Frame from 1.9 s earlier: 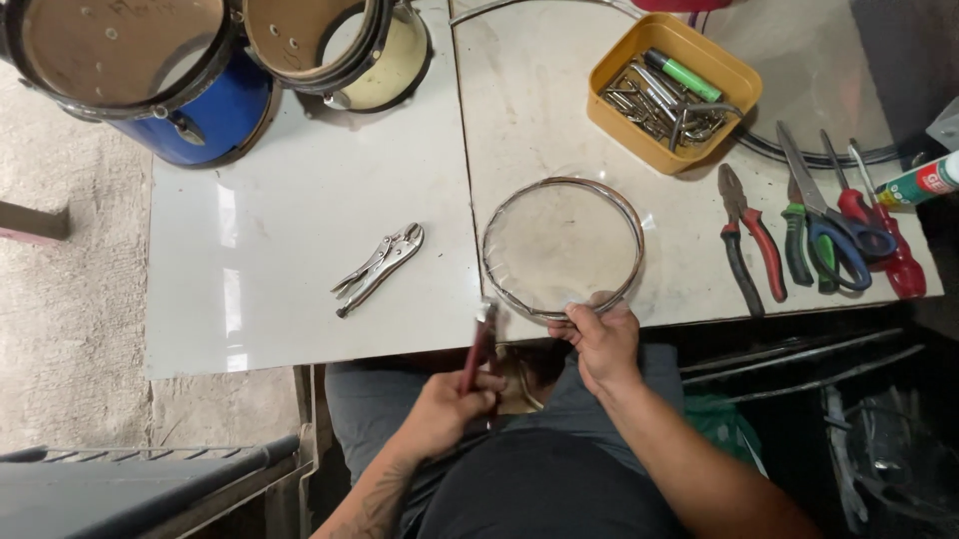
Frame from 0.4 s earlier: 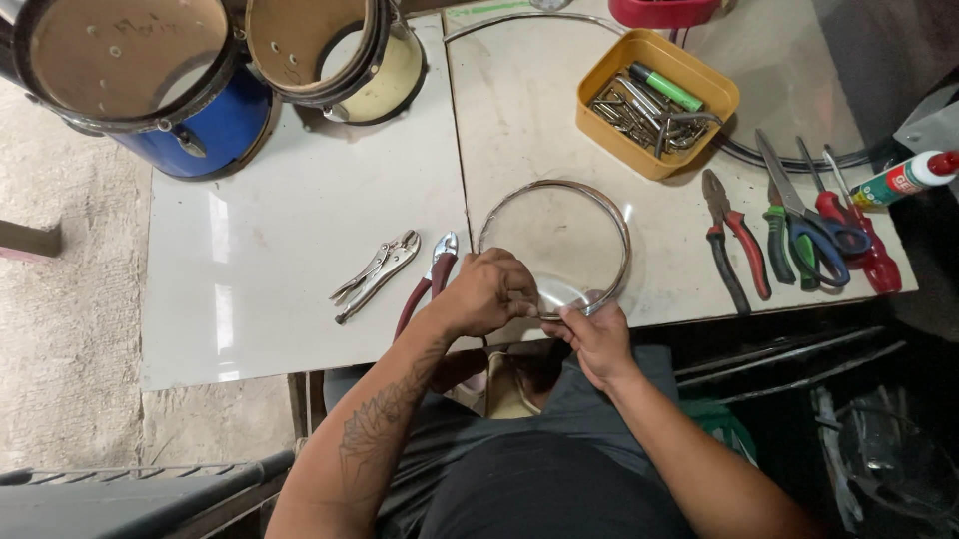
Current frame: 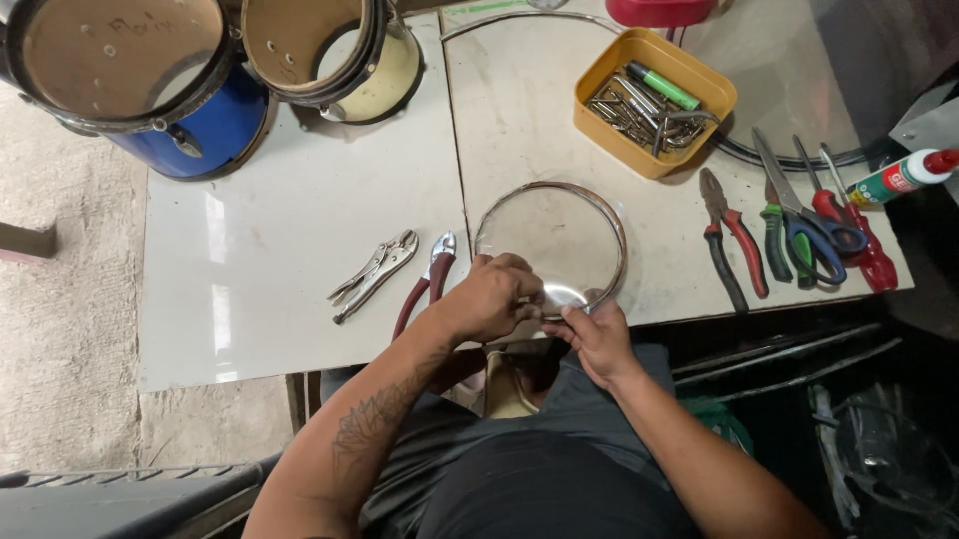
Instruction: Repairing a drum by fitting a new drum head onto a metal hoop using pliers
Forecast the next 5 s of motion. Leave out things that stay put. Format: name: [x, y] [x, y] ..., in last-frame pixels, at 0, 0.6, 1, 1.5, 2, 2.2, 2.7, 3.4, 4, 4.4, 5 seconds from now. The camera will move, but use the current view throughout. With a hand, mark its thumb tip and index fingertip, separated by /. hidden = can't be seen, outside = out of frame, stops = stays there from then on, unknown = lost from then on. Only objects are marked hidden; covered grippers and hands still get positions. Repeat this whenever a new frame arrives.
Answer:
silver locking pliers: [376, 273] [376, 273] [376, 273] [376, 273] [375, 269] [364, 273] [447, 346] [503, 360] [516, 360] [516, 357] [504, 356]
left hand: [541, 316]/[530, 310] [539, 305]/[527, 302] [541, 303]/[525, 298] [536, 304]/[519, 284] [375, 295]/[361, 279] [372, 298]/[356, 280] [460, 392]/[463, 356] [512, 406]/[510, 328] [524, 403]/[523, 321] [532, 401]/[527, 319] [506, 403]/[514, 326]
right hand: [563, 310]/[570, 296] [560, 307]/[567, 289] [550, 310]/[558, 297] [549, 303]/[558, 299] [553, 303]/[568, 298] [547, 304]/[559, 299] [542, 295]/[560, 296] [535, 291]/[554, 301] [538, 293]/[550, 298] [540, 296]/[563, 299] [536, 310]/[534, 314]

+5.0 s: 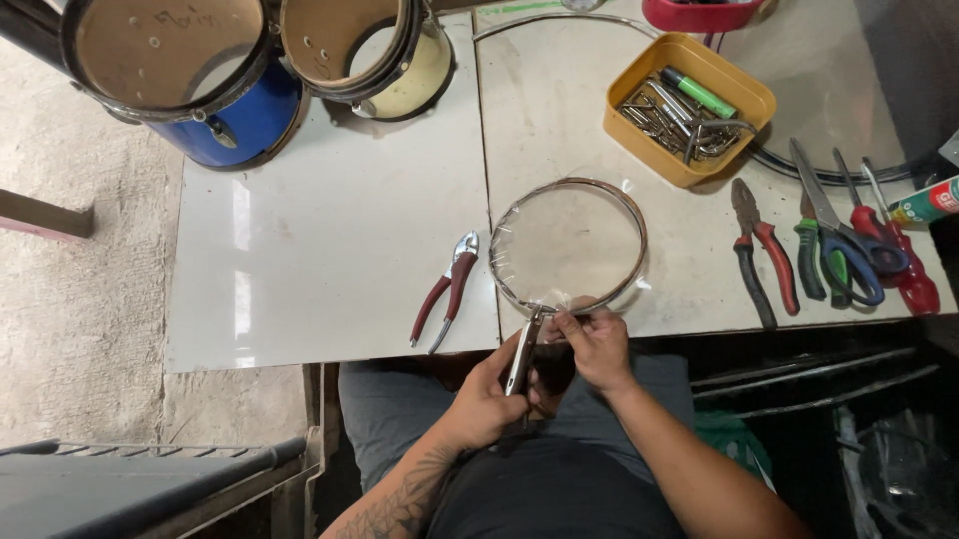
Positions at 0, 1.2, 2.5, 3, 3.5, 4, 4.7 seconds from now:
silver locking pliers: [524, 356] [534, 358] [537, 359] [541, 356] [539, 357] [457, 331] [536, 357]
left hand: [523, 404]/[535, 327] [549, 400]/[552, 375] [557, 402]/[558, 392] [550, 396]/[549, 390] [550, 395]/[555, 384] [475, 393]/[496, 320] [541, 413]/[548, 385]
right hand: [558, 312]/[556, 316] [566, 301]/[564, 338] [565, 303]/[564, 337] [552, 308]/[558, 331] [562, 306]/[563, 336] [566, 303]/[565, 326] [565, 302]/[566, 329]

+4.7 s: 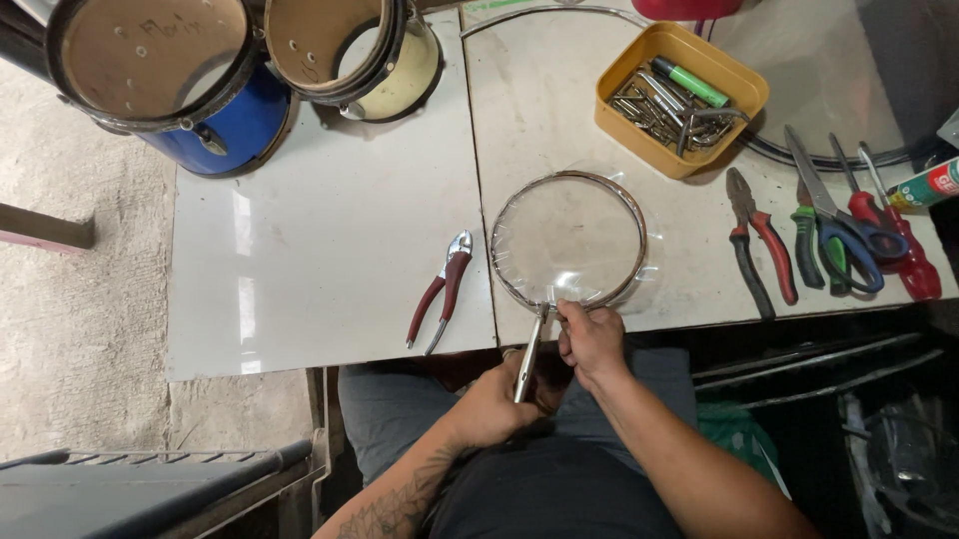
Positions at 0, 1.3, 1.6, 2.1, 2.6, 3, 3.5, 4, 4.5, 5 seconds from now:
metal hoop with clear drum head: [569, 241] [567, 242] [567, 242] [607, 236] [610, 287] [613, 269] [565, 243] [566, 253] stops
silver locking pliers: [530, 356] [526, 354] [527, 353] [548, 364] [544, 371] [547, 372] [531, 369] [531, 374] [530, 373] [533, 365]
left hand: [538, 412]/[545, 384] [538, 406]/[533, 414] [533, 397]/[533, 407] [548, 401]/[542, 378] [550, 400]/[541, 368] [561, 401]/[548, 381] [547, 411]/[537, 415] stops
right hand: [560, 300]/[563, 326] [559, 303]/[557, 325] [557, 302]/[558, 326] [588, 325]/[580, 322] [584, 345]/[579, 345] [585, 347]/[578, 345] [553, 323]/[552, 314] [521, 325]/[543, 310] [526, 322]/[533, 312] [534, 305]/[533, 303]

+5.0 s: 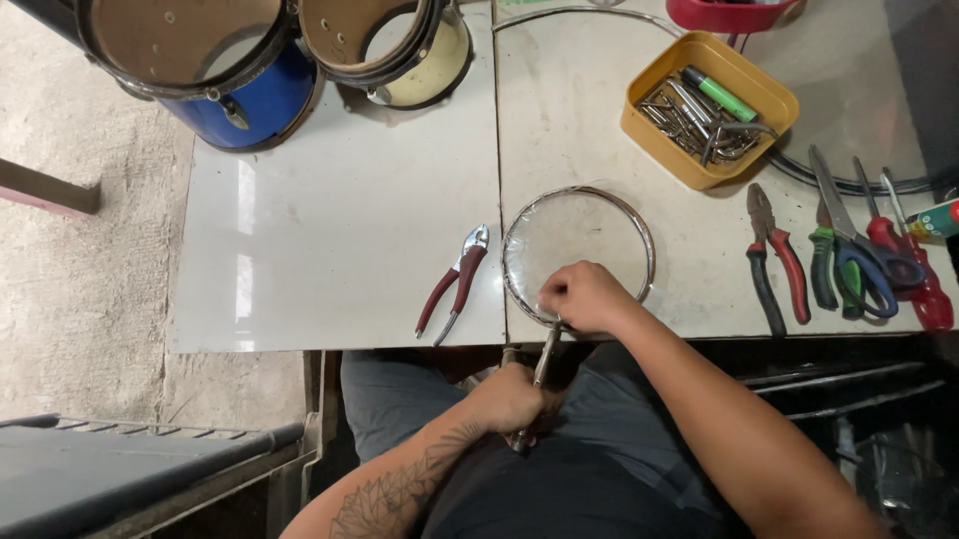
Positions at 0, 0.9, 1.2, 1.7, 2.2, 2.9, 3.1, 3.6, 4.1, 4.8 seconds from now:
metal hoop with clear drum head: [578, 258] [639, 217] [643, 218] [627, 229] [599, 251] [593, 258] [593, 267] [591, 270] [588, 276] [605, 262]
silver locking pliers: [544, 364] [567, 365] [566, 370] [558, 362] [554, 356] [551, 363] [554, 365] [543, 365] [543, 362] [505, 368]
left hand: [560, 405]/[543, 415] [561, 408]/[559, 395] [559, 423]/[568, 408] [574, 403]/[575, 376] [551, 400]/[566, 346] [553, 400]/[561, 359] [554, 405]/[568, 384] [548, 405]/[564, 365] [532, 406]/[555, 364] [518, 407]/[531, 389]
right hand: [548, 305]/[546, 302] [607, 322]/[602, 335] [609, 319]/[618, 347] [623, 318]/[614, 339] [602, 322]/[596, 343] [603, 323]/[594, 344] [602, 322]/[593, 345] [595, 324]/[587, 343] [588, 330]/[581, 350] [591, 326]/[580, 347]

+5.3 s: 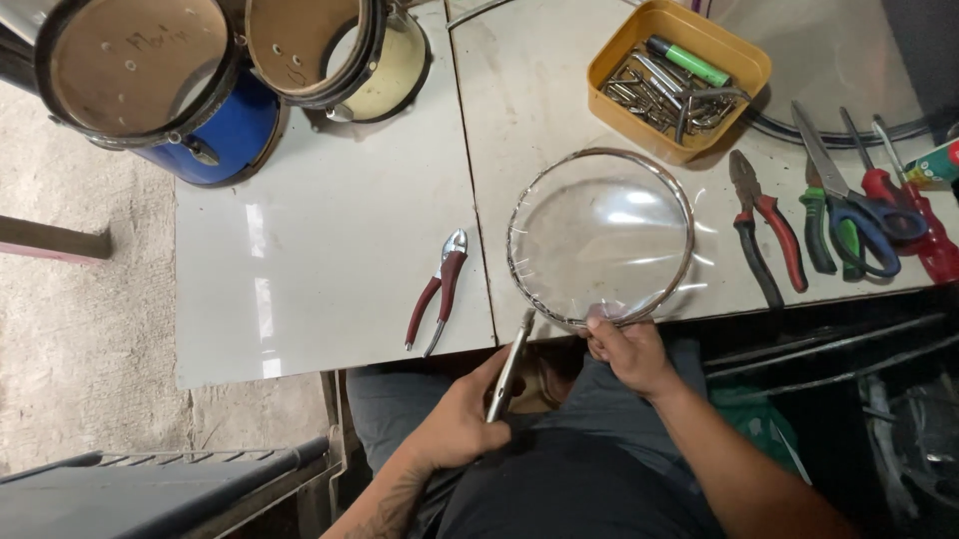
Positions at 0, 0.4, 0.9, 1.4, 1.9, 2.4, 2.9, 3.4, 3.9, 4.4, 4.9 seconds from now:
metal hoop with clear drum head: [601, 241] [591, 253] [588, 258] [585, 260] [581, 261] [581, 261] [579, 261] [582, 257] [632, 250] [614, 230] [594, 223]
silver locking pliers: [509, 371] [515, 371] [516, 373] [514, 369] [515, 372] [518, 372] [518, 373] [523, 372] [537, 373] stops
left hand: [503, 431]/[528, 347] [512, 425]/[523, 396] [507, 427]/[534, 380] [509, 418]/[531, 389] [503, 422]/[532, 379] [507, 420]/[517, 410] [504, 421]/[515, 411] [515, 417]/[521, 403] [525, 410]/[527, 386] [529, 400]/[524, 381] [559, 393]/[533, 400]
right hand: [592, 317]/[587, 338] [587, 330]/[582, 350] [585, 334]/[583, 353] [588, 332]/[585, 351] [588, 334]/[584, 351] [587, 334]/[583, 351] [585, 335]/[583, 351] [588, 332]/[585, 354] [612, 360]/[615, 371] [589, 361]/[581, 353] [596, 338]/[593, 348]

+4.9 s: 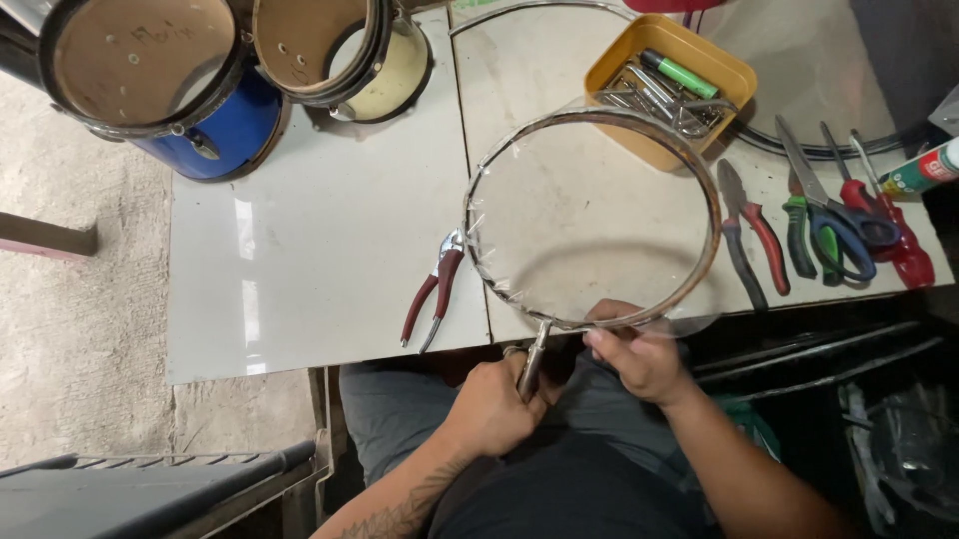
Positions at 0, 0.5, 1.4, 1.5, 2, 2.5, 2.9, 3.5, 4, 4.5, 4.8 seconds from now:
metal hoop with clear drum head: [592, 220] [558, 247] [556, 247] [556, 247] [556, 249] [556, 249] [533, 211] [569, 179] [562, 145] [560, 151] [569, 147]
silver locking pliers: [533, 361] [508, 363] [526, 368] [526, 367] [526, 369] [523, 366] [523, 346] [555, 337] [574, 326] [593, 326] [604, 329]
maroon-handled slip-joint pliers: [437, 280] [437, 280] [437, 280] [437, 280] [437, 280] [437, 280] [437, 280] [437, 280] [437, 279] [450, 274] [493, 308]
left hand: [555, 384]/[530, 392] [517, 396]/[511, 401] [530, 398]/[540, 393] [530, 397]/[539, 396] [539, 391]/[533, 395] [537, 392]/[542, 399] [541, 357]/[533, 364] [587, 362]/[534, 358] [441, 320]/[404, 304] [442, 310]/[431, 307] [492, 331]/[505, 306]
right hand: [593, 331]/[589, 342] [566, 310]/[569, 337] [557, 310]/[549, 331] [556, 311]/[563, 347] [554, 316]/[554, 338] [551, 316]/[551, 337] [542, 395]/[539, 350] [521, 416]/[519, 372] [551, 391]/[552, 368] [574, 384]/[574, 368] [586, 385]/[583, 367]

